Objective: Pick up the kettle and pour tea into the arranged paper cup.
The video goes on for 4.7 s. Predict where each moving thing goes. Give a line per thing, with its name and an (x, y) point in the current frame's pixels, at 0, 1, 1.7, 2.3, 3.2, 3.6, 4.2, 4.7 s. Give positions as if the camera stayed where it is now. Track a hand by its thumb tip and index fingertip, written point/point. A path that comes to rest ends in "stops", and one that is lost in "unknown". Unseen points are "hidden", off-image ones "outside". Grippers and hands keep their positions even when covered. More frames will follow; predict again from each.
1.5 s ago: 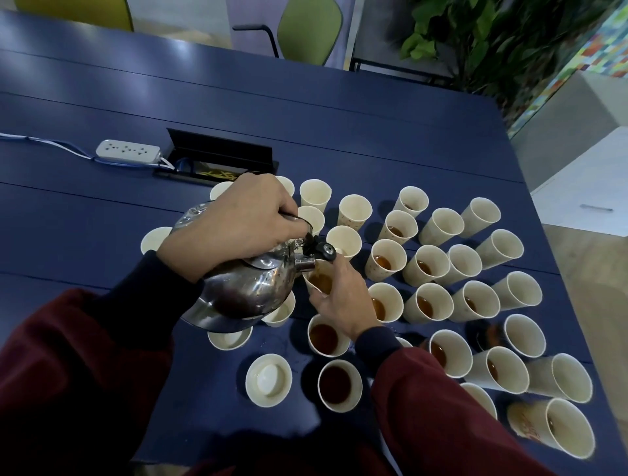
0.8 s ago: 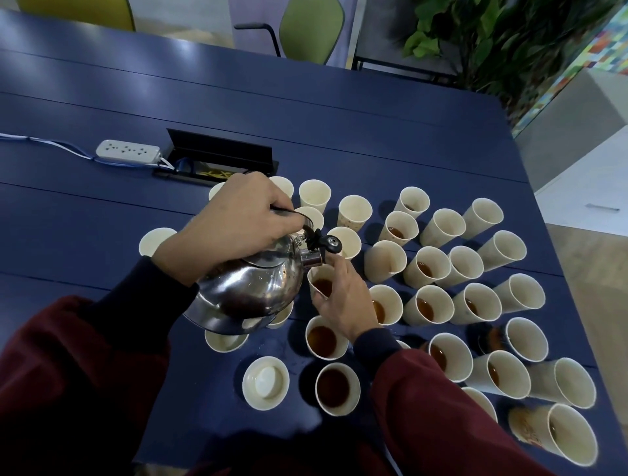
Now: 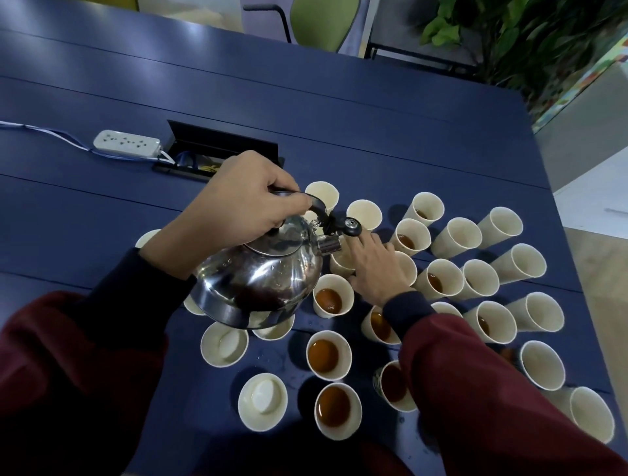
stainless steel kettle: (260, 267) (265, 258) (274, 252) (280, 251) (290, 245) (287, 230) stops
left hand: (311, 195)/(303, 213) (331, 204)/(314, 213) (343, 197)/(326, 203) (347, 196)/(325, 203) (337, 177)/(329, 191) (326, 158)/(319, 173) (318, 159)/(313, 177) (324, 155)/(321, 167)
right hand: (351, 268)/(347, 232) (330, 271)/(346, 233) (331, 272)/(347, 233) (332, 266)/(353, 230) (370, 240)/(374, 224) (347, 227)/(371, 204) (351, 232)/(373, 202) (356, 231)/(372, 200)

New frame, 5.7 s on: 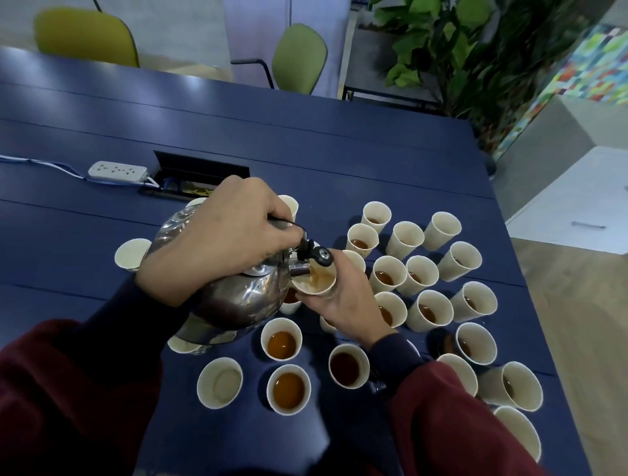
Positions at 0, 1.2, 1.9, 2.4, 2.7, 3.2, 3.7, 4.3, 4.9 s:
stainless steel kettle: (228, 280) (236, 253) (185, 181) (231, 169) (259, 167) (332, 172) (336, 167) (337, 169) (341, 171)
white paper cup: (315, 277) (326, 223) (318, 215) (311, 210) stops
white paper cup: (283, 204) (283, 204) (283, 204) (283, 204) (283, 204) (283, 204) (283, 204) (284, 182) (285, 186)
left hand: (299, 224)/(280, 233) (267, 167)/(263, 179) (176, 87)/(184, 122) (214, 62)/(245, 102) (262, 54)/(291, 97) (255, 165)/(258, 166) (284, 218)/(299, 191) (288, 201)/(284, 173) (290, 200)/(287, 175)
right hand: (297, 291)/(313, 255) (307, 239)/(328, 213) (312, 223)/(329, 207) (244, 85)/(251, 126) (284, 80)/(286, 110) (355, 99)/(372, 125) (335, 111)/(348, 128) (321, 113)/(338, 131) (318, 112)/(335, 131)

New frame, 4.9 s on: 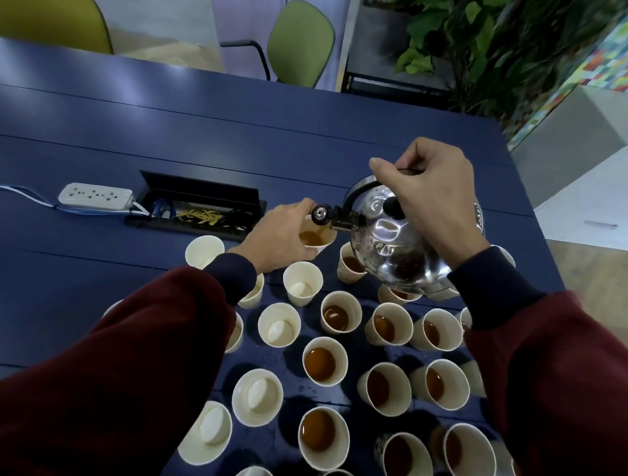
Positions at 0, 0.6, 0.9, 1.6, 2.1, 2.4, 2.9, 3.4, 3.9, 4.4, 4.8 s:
stainless steel kettle: (407, 236) (411, 251) (410, 268) (419, 340) (417, 331) (435, 342) (443, 340) (407, 325) (424, 319) (405, 337) (388, 368)
white paper cup: (302, 283) (302, 283) (302, 283) (305, 273) (305, 286) (306, 297) (305, 300) (305, 282) (307, 282) (300, 287) (300, 287)
left hand: (321, 249)/(316, 215) (326, 254)/(310, 232) (310, 249)/(298, 228) (314, 294)/(298, 267) (318, 312)/(304, 271) (325, 322)/(307, 284) (318, 321)/(303, 283) (314, 298)/(295, 268) (316, 296)/(298, 272) (296, 343)/(289, 301) (294, 339)/(280, 310)
right hand: (377, 154)/(398, 178) (406, 164)/(425, 194) (412, 183)/(432, 217) (413, 244)/(442, 264) (395, 231)/(431, 246) (379, 238)/(421, 248) (380, 235)/(423, 245) (422, 216)/(453, 244) (432, 219)/(464, 246) (404, 238)/(434, 261) (359, 275)/(394, 290)

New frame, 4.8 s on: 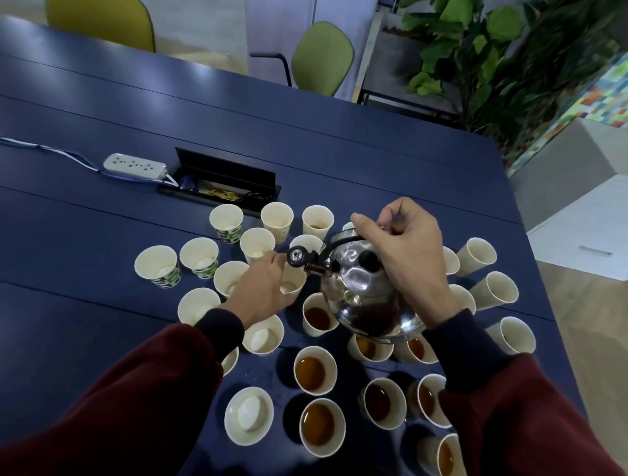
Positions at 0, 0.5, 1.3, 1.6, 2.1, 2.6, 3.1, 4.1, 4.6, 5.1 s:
stainless steel kettle: (373, 287) (372, 286) (380, 283) (367, 286) (341, 353) (332, 392) (326, 385) (323, 436) outside outside
white paper cup: (290, 280) (290, 289) (293, 287) (289, 290) stops
white paper cup: (263, 334) (263, 334) (263, 334) (263, 334) (267, 331) (273, 339) (271, 341) (263, 347) stops
left hand: (297, 290)/(287, 266) (296, 302)/(284, 270) (301, 301)/(292, 272) (297, 306)/(286, 267) (272, 361)/(259, 310) (272, 358)/(258, 327) (267, 360)/(256, 323) (261, 380)/(241, 348) (264, 442)/(245, 395) (267, 452)/(249, 398)
right hand: (357, 213)/(382, 228) (330, 225)/(356, 232) (341, 219)/(367, 229) (364, 211)/(389, 231) (333, 263)/(363, 281) (304, 301)/(334, 315) (293, 302)/(325, 317) (342, 337)/(369, 362) (318, 402)/(350, 426) (288, 427)/(325, 439)

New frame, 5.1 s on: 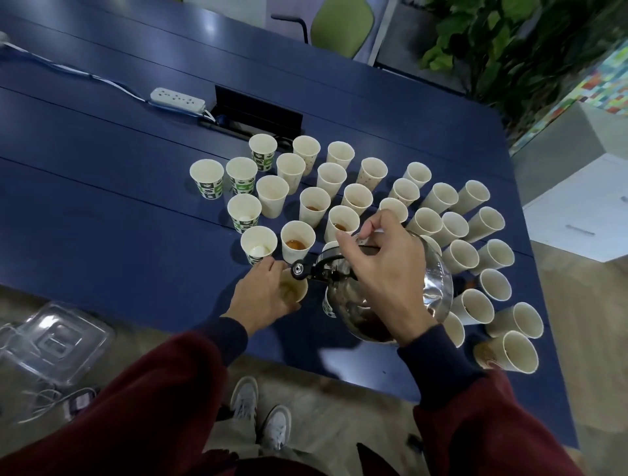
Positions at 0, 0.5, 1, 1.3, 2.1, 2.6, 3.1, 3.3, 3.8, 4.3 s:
stainless steel kettle: (381, 290) (382, 294) (369, 291) (348, 248) (321, 202) (314, 201) (319, 198) (321, 198) (312, 204) (306, 188)
left hand: (303, 305)/(288, 270) (303, 305)/(287, 269) (297, 289)/(271, 259) (257, 267)/(243, 238) (273, 249)/(253, 227) (268, 245)/(244, 221) (270, 242)/(246, 219) (270, 243)/(245, 219) (269, 257)/(246, 225) (246, 226)/(231, 192)
right hand: (342, 230)/(366, 238) (347, 231)/(371, 241) (367, 207)/(390, 223) (359, 161)/(381, 180) (319, 133)/(339, 146) (278, 150)/(301, 153) (277, 146)/(301, 150) (280, 145)/(304, 148) (305, 135)/(326, 145) (296, 118)/(314, 128)

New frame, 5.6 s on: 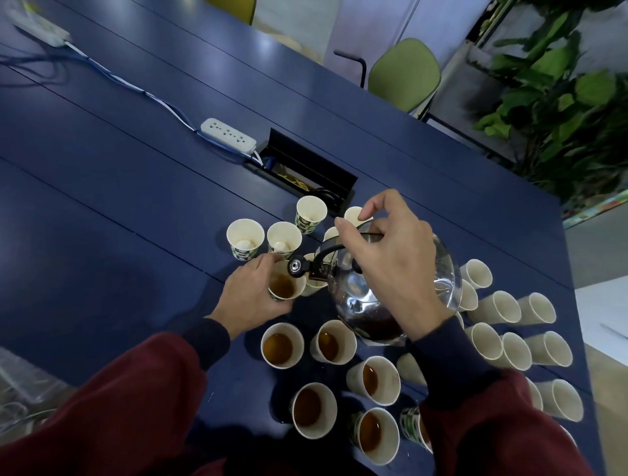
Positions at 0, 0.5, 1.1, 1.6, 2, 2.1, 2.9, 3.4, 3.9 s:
stainless steel kettle: (385, 287) (371, 288) (394, 279) (411, 272) (411, 272) (412, 274) (410, 263) (424, 245) (429, 240)
green-patterned paper cup: (286, 282) (280, 283) hidden hidden hidden hidden (282, 296) stops
white paper cup: (332, 237) (332, 237) (332, 237) (332, 237) (332, 237) (332, 237) (332, 237) (341, 245) (344, 241)
left hand: (295, 297)/(282, 258) (289, 302)/(277, 263) (319, 290)/(304, 248) (324, 286)/(316, 251) (323, 284)/(316, 250) (322, 285)/(315, 252) (335, 248)/(322, 224) (348, 256)/(335, 226) (351, 250)/(339, 221)
right hand: (341, 216)/(365, 220) (377, 202)/(396, 215) (389, 201)/(409, 212) (379, 201)/(399, 208) (377, 204)/(397, 209) (380, 205)/(400, 211) (431, 185)/(446, 200) (428, 175)/(445, 187) (400, 178)/(422, 180)

